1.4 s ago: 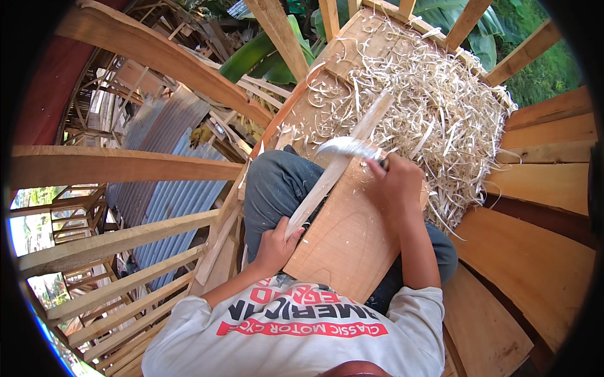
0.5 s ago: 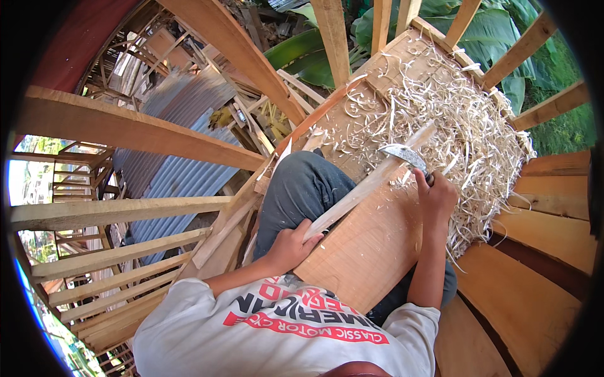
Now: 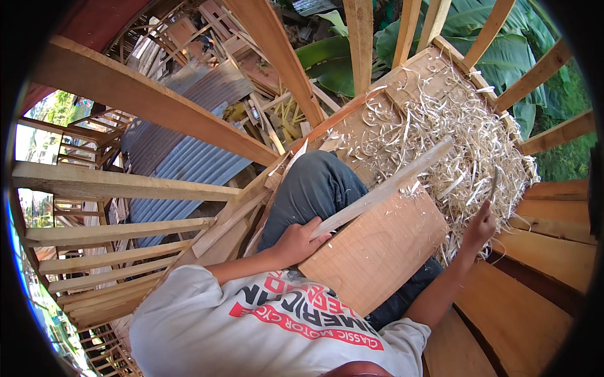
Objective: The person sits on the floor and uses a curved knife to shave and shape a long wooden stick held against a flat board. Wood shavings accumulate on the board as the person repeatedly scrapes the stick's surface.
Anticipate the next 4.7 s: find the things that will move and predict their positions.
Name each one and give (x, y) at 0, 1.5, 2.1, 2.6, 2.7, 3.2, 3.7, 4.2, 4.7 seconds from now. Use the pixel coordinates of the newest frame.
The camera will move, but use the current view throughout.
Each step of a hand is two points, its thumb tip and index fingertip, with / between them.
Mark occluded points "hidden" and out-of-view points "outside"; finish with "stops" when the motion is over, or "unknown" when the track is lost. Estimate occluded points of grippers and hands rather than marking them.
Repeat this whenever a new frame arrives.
long pale wooden stick: (383, 190) (361, 188) (362, 185) (360, 188) (358, 188) (361, 193) (353, 186) (357, 184) (355, 180)
curved knife: (494, 187) (395, 186) (412, 169) (432, 181) (400, 178) (489, 179) (419, 167) (463, 179) (408, 168)
left hand: (329, 237)/(319, 229) (298, 231)/(294, 221) (301, 232)/(296, 223) (297, 230)/(293, 221) (298, 229)/(294, 221) (297, 228)/(293, 220) stops
right hand: (487, 198)/(474, 218) (399, 198)/(418, 210) (416, 178)/(435, 199) (434, 190)/(440, 212) (407, 190)/(423, 208) (479, 184)/(469, 208) (421, 178)/(431, 202) (458, 191)/(456, 212) (410, 179)/(427, 199)

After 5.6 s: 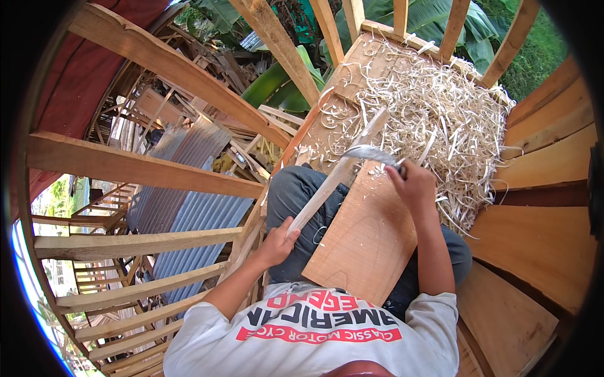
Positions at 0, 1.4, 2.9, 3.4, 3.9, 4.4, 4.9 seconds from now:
long pale wooden stick: (337, 173) (352, 184) (347, 179) (347, 176) (373, 199) (379, 242) (349, 203)
curved knife: (379, 156) (370, 177) (422, 158) (369, 186) (391, 206) (482, 184) (447, 164)
left hand: (299, 230)/(292, 221) (300, 232)/(297, 231) (296, 229)/(298, 231) (299, 236)/(306, 233) (307, 268)/(313, 264) (302, 298)/(306, 292) (304, 266)/(298, 262)
right hand: (391, 164)/(407, 176) (386, 206)/(378, 198) (414, 188)/(416, 182) (375, 204)/(387, 208) (392, 220)/(410, 231) (473, 206)/(469, 231) (439, 186)/(446, 208)

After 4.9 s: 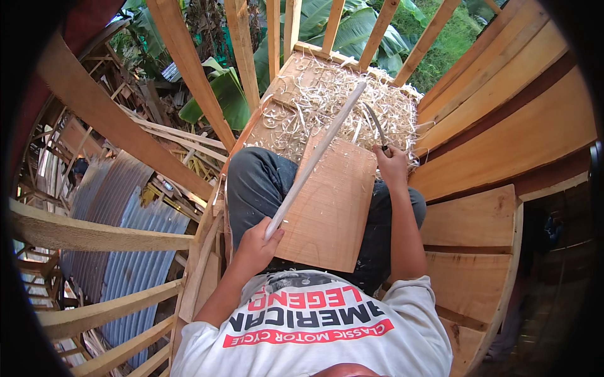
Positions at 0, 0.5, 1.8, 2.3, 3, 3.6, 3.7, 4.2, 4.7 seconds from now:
long pale wooden stick: (313, 160) (311, 155) (358, 126) (357, 131) (365, 133) (369, 137) (372, 139) (386, 164) (352, 138)
curved knife: (378, 129) (374, 142) (393, 142) (364, 160) (373, 156) (383, 153) (392, 148) (454, 130) (367, 161)
left hand: (283, 230)/(274, 231) (285, 228)/(277, 229) (339, 172)/(328, 167) (339, 184)/(330, 179) (338, 191)/(325, 184) (338, 196)/(325, 190) (338, 196)/(332, 183) (343, 213)/(337, 204) (329, 186)/(326, 193)
right hand: (375, 145)/(385, 163) (366, 157)/(373, 167) (385, 151)/(387, 166) (375, 163)/(384, 175) (396, 153)/(403, 160) (404, 149)/(411, 158) (406, 148)/(413, 157) (442, 138)/(439, 149) (366, 170)/(379, 185)

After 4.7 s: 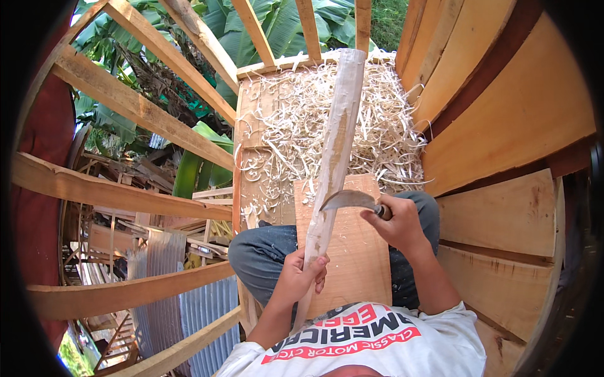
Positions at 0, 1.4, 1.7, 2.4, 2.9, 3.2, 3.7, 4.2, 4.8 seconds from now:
long pale wooden stick: (329, 184) (365, 193) (322, 190) (343, 187) (335, 205) (323, 189) (342, 188) (346, 190) (333, 198)
curved knife: (359, 199) (423, 94) (428, 103) (359, 182) (376, 116) (345, 191) (343, 208) (347, 212) (352, 207)
left hand: (325, 256)/(326, 259) (341, 274)/(342, 279) (317, 265)/(320, 273) (332, 264)/(334, 261) (330, 263)/(331, 256) (321, 257)/(323, 252) (328, 269)/(332, 266) (329, 271)/(334, 266) (318, 264)/(325, 273)
right hand: (361, 214)/(384, 217) (420, 105)/(443, 131) (430, 120)/(441, 145) (364, 190)/(402, 181) (378, 123)/(398, 125) (351, 181)/(374, 174) (360, 181)/(388, 177) (376, 153)/(396, 165) (360, 214)/(375, 209)

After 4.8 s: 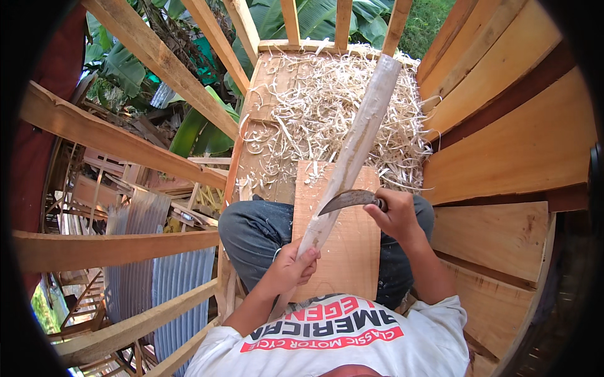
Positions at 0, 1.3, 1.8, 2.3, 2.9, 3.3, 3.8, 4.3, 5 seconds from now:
long pale wooden stick: (340, 184) (354, 188) (314, 172) (364, 188) (369, 196) (342, 190) (357, 189) (363, 197) (350, 217)
curved knife: (356, 197) (357, 219) (376, 195) (360, 223) (414, 160) (359, 217) (370, 196) (413, 142) (423, 174)
left hand: (313, 247)/(317, 258) (333, 256)/(329, 246) (301, 243)/(304, 249) (338, 258)/(333, 266) (340, 270)/(336, 276) (318, 255)/(316, 269) (328, 260)/(325, 273) (329, 267)/(325, 279) (338, 228)/(344, 247)
right hand: (362, 205)/(377, 204) (355, 227)/(392, 220) (377, 206)/(395, 218) (361, 232)/(397, 231) (414, 173)/(430, 187) (358, 226)/(389, 227) (366, 206)/(402, 204) (405, 153)/(428, 168) (420, 182)/(411, 200)

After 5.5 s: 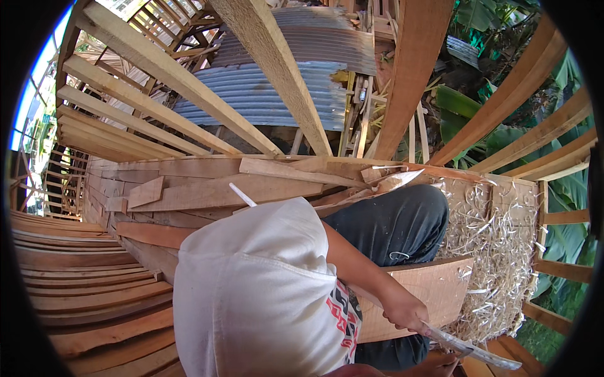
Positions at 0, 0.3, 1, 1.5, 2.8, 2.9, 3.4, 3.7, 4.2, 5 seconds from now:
long pale wooden stick: (444, 339) (442, 329) (463, 323) (464, 321) (465, 315) (464, 313) (469, 302) (468, 296) (460, 308) (455, 296)
curved knife: (461, 357) (468, 353) (450, 322) (445, 320) (450, 315) (474, 324) (442, 315) (445, 317) (462, 327) outside
left hand: (426, 332)/(404, 329) (426, 323)/(407, 321) (418, 302)/(392, 301) (421, 308)/(400, 306) (415, 302)/(393, 300) (415, 300)/(393, 298) (424, 292)/(407, 290) (424, 291)/(410, 286) (408, 299)/(397, 292) (399, 289)/(388, 282)
right hand: (464, 354)/(459, 348) (456, 341)/(454, 341) (452, 330)/(452, 341) (462, 337)/(455, 345) (453, 330)/(452, 340) (464, 333)/(458, 342) (439, 316)/(430, 324) (437, 321)/(430, 331) (461, 346)/(453, 351) outside

